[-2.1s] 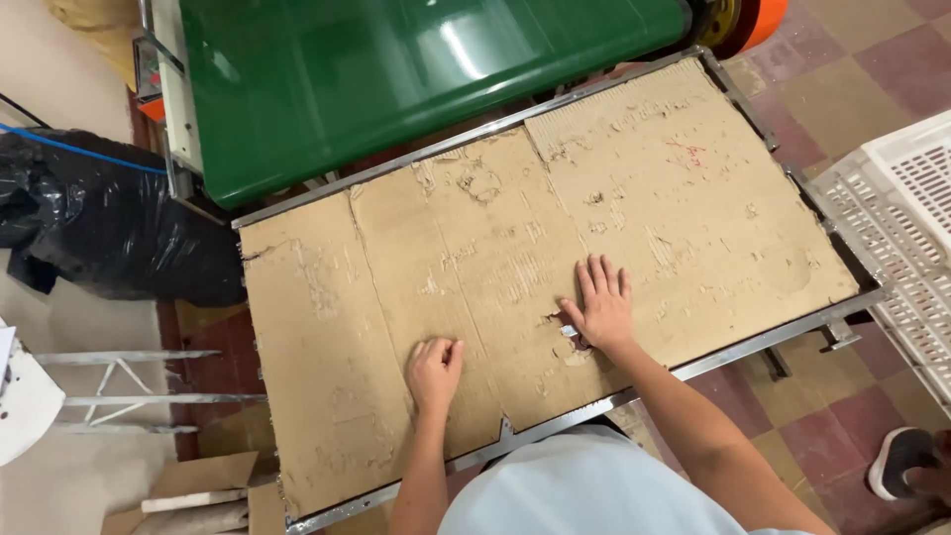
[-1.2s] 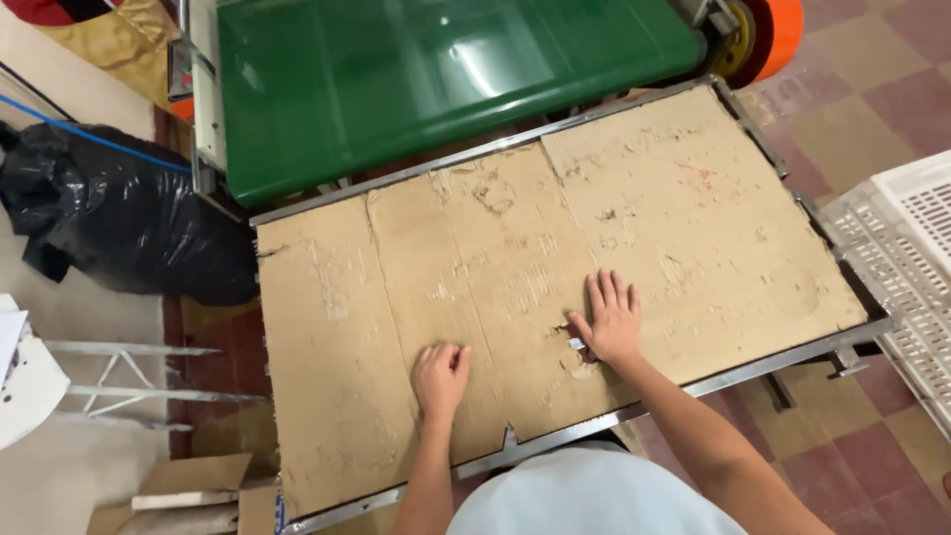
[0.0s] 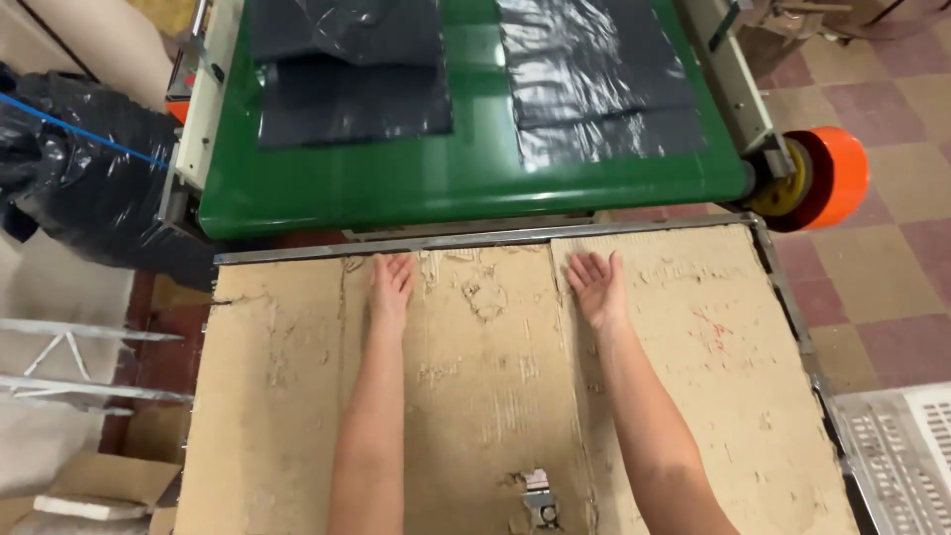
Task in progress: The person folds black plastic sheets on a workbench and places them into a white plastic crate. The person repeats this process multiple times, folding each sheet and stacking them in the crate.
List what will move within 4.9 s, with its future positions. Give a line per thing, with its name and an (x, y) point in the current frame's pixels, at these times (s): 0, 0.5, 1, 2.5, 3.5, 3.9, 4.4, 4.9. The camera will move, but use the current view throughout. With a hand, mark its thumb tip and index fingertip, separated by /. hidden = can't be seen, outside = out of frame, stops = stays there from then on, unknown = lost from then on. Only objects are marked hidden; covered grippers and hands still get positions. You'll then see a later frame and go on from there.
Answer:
black plastic sheet: (354, 71) (338, 191) (313, 450) (313, 529) (322, 481) (378, 395) (360, 409) (363, 478)
black plastic sheet: (597, 77) (620, 166) (685, 332) stops
left hand: (376, 255)/(393, 253) (341, 286)/(339, 302) outside outside (51, 447)/(135, 424) (274, 384)/(269, 401) (274, 375)/(346, 380) (252, 440)/(235, 435)
right hand: (616, 250)/(591, 254) (625, 273)/(623, 280) (511, 510)/(489, 511) outside/(474, 491) (484, 357)/(476, 346) (428, 271)/(451, 255) (407, 315)/(409, 277) (497, 505)/(471, 490)

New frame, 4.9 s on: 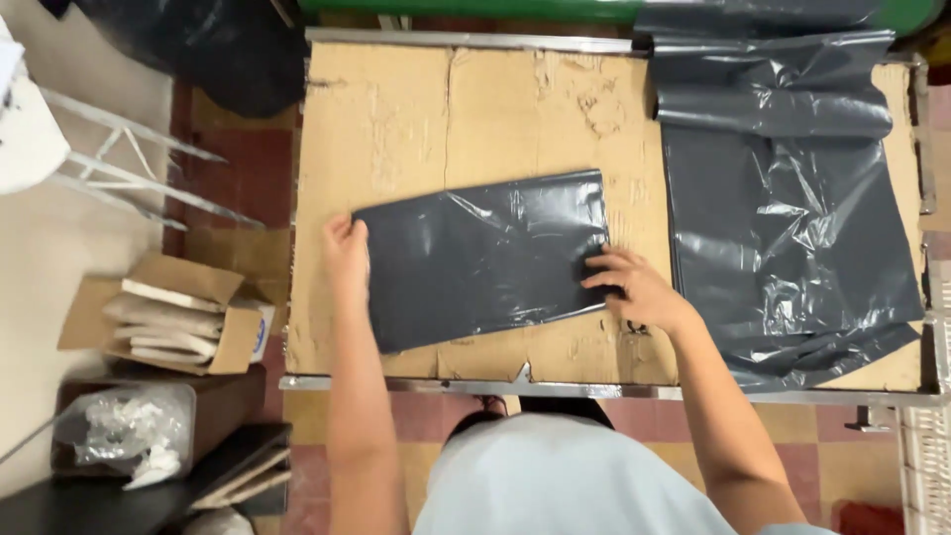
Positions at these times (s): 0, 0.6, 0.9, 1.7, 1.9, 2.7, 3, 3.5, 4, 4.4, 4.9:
black plastic sheet: (484, 260) (481, 261) (494, 293) (458, 285) stops
black plastic sheet: (780, 193) (780, 193) (780, 193) (710, 192) (711, 201) (710, 177) (750, 302) (673, 249) (666, 229) (658, 227) (655, 230)
left hand: (364, 221)/(343, 216) (431, 346)/(406, 298) (468, 349)/(470, 358) (666, 322)/(679, 270) (698, 326)/(733, 274) (675, 282)/(712, 266) (826, 485)/(785, 474) (668, 126)/(650, 141) (737, 228)/(718, 182) (707, 110)/(695, 114) (758, 241)/(754, 202)
right hand: (610, 300)/(584, 286) (524, 250)/(537, 206) (490, 374)/(481, 364) (871, 278)/(921, 273) (859, 285)/(921, 280) (922, 244)/(926, 253) outside outside/(931, 170) (824, 166)/(862, 142) (823, 158)/(858, 143) (816, 150)/(839, 128)

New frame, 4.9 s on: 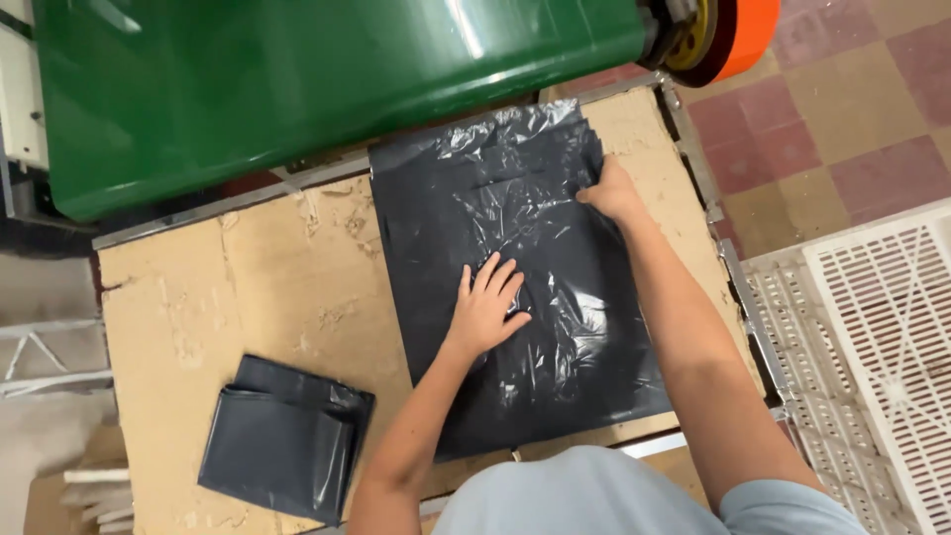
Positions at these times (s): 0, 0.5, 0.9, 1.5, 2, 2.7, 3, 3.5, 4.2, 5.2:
black plastic sheet: (513, 282) (517, 348) (524, 363) (525, 386) (530, 396) (562, 375) (568, 376) (549, 401) (489, 408) (240, 451)
left hand: (531, 315)/(520, 276) (400, 280)/(461, 271) (403, 355)/(390, 331) (421, 402)/(424, 402) (456, 473)/(453, 463) (491, 345)/(496, 344) (500, 352)/(477, 342) (526, 364)/(514, 350) (236, 422)/(217, 426) (236, 420)/(185, 407)
right hand: (578, 198)/(598, 166) (616, 333)/(624, 318) (651, 337)/(632, 322) (668, 364)/(638, 362) (587, 442)/(579, 418) (601, 404)/(593, 410) (628, 394)/(646, 393) (577, 353)/(593, 287) (552, 366)/(565, 378) (272, 524)/(245, 481)

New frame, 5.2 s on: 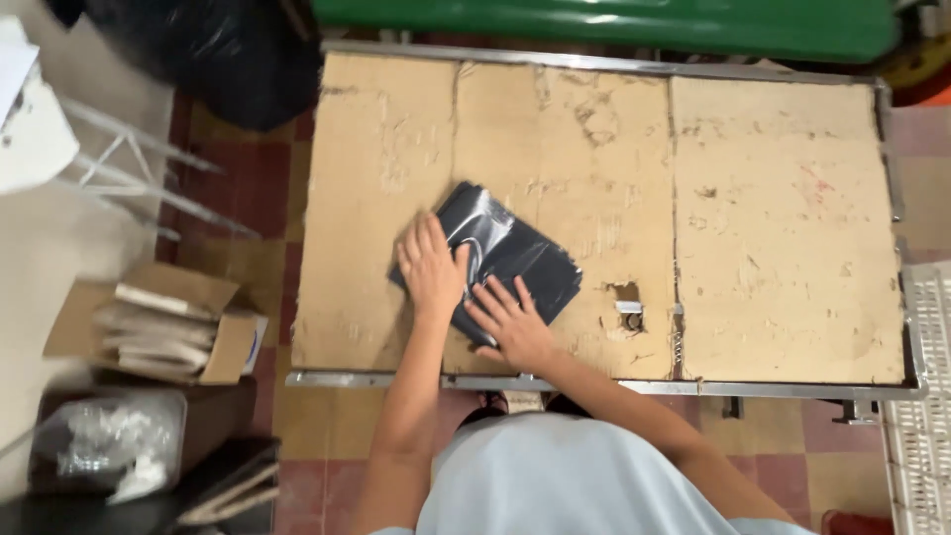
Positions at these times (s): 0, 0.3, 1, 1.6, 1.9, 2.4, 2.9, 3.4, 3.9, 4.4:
black plastic sheet: (490, 267) (507, 281) outside outside outside outside outside outside outside hidden
left hand: (465, 247)/(430, 216) (472, 234)/(450, 214) (857, 373)/(880, 346) outside outside outside outside outside (727, 193)/(716, 198) (490, 81)/(497, 97)
right hand: (473, 353)/(464, 304) (511, 319)/(527, 259) outside outside outside outside outside outside (947, 310)/(950, 283) (759, 110)/(738, 111)

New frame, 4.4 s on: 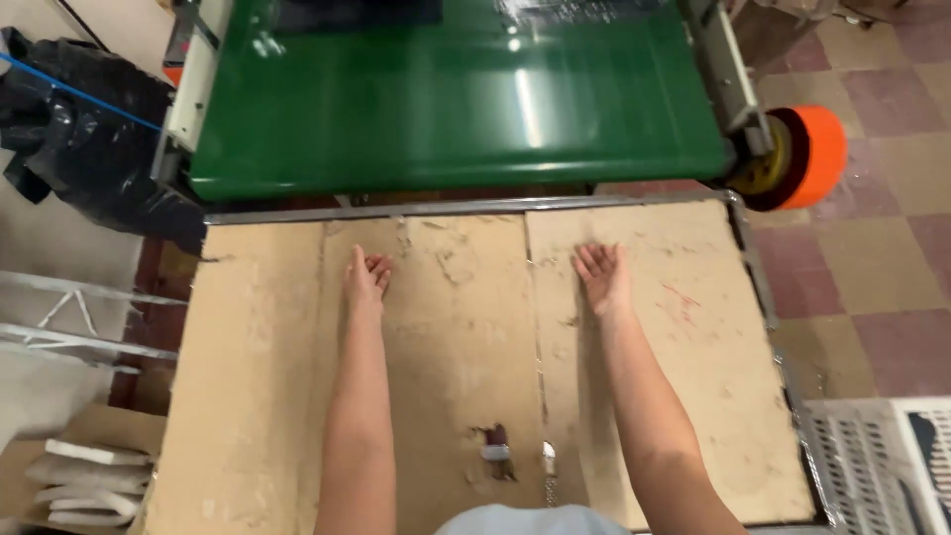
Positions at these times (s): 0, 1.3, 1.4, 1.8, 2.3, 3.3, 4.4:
black plastic sheet: (357, 15) (331, 431) (333, 461) (307, 515) outside (328, 351) (285, 442)
left hand: (354, 246)/(369, 256) outside outside outside outside (258, 380)/(250, 370) (243, 411)/(217, 391)
right hand: (619, 242)/(601, 244) (509, 448)/(462, 504) (497, 455)/(461, 489) (441, 531)/(461, 472) outside (428, 253)/(445, 225) (349, 493)/(366, 429)

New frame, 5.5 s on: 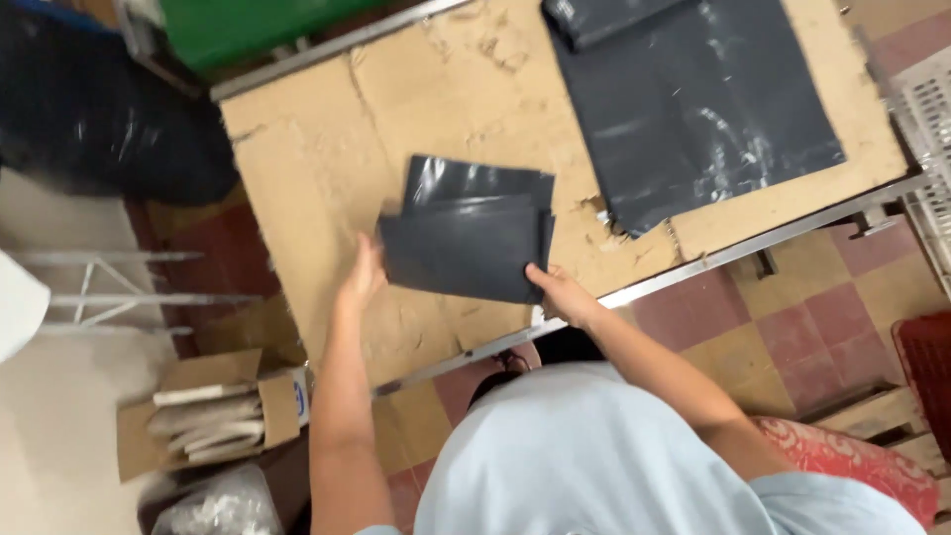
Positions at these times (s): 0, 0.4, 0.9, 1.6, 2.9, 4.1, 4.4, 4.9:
black plastic sheet: (468, 233) (429, 257) (456, 248) stops
black plastic sheet: (691, 104) (691, 104) (682, 35) (759, 40) (656, 108) (697, 153) (712, 147) (702, 148)
left hand: (369, 221)/(407, 228) (370, 264)/(358, 272) (662, 207)/(655, 154) (754, 193)/(771, 178) (555, 104)/(540, 107) (539, 144)/(581, 137) (616, 149)/(597, 124) (673, 249)/(633, 199)
right hand: (527, 265)/(523, 282) (680, 169)/(684, 156) (770, 114)/(791, 115) (837, 156)/(822, 147) (748, 66)/(747, 49) (812, 123)/(803, 123) (804, 87)/(781, 87) (757, 136)/(773, 86)

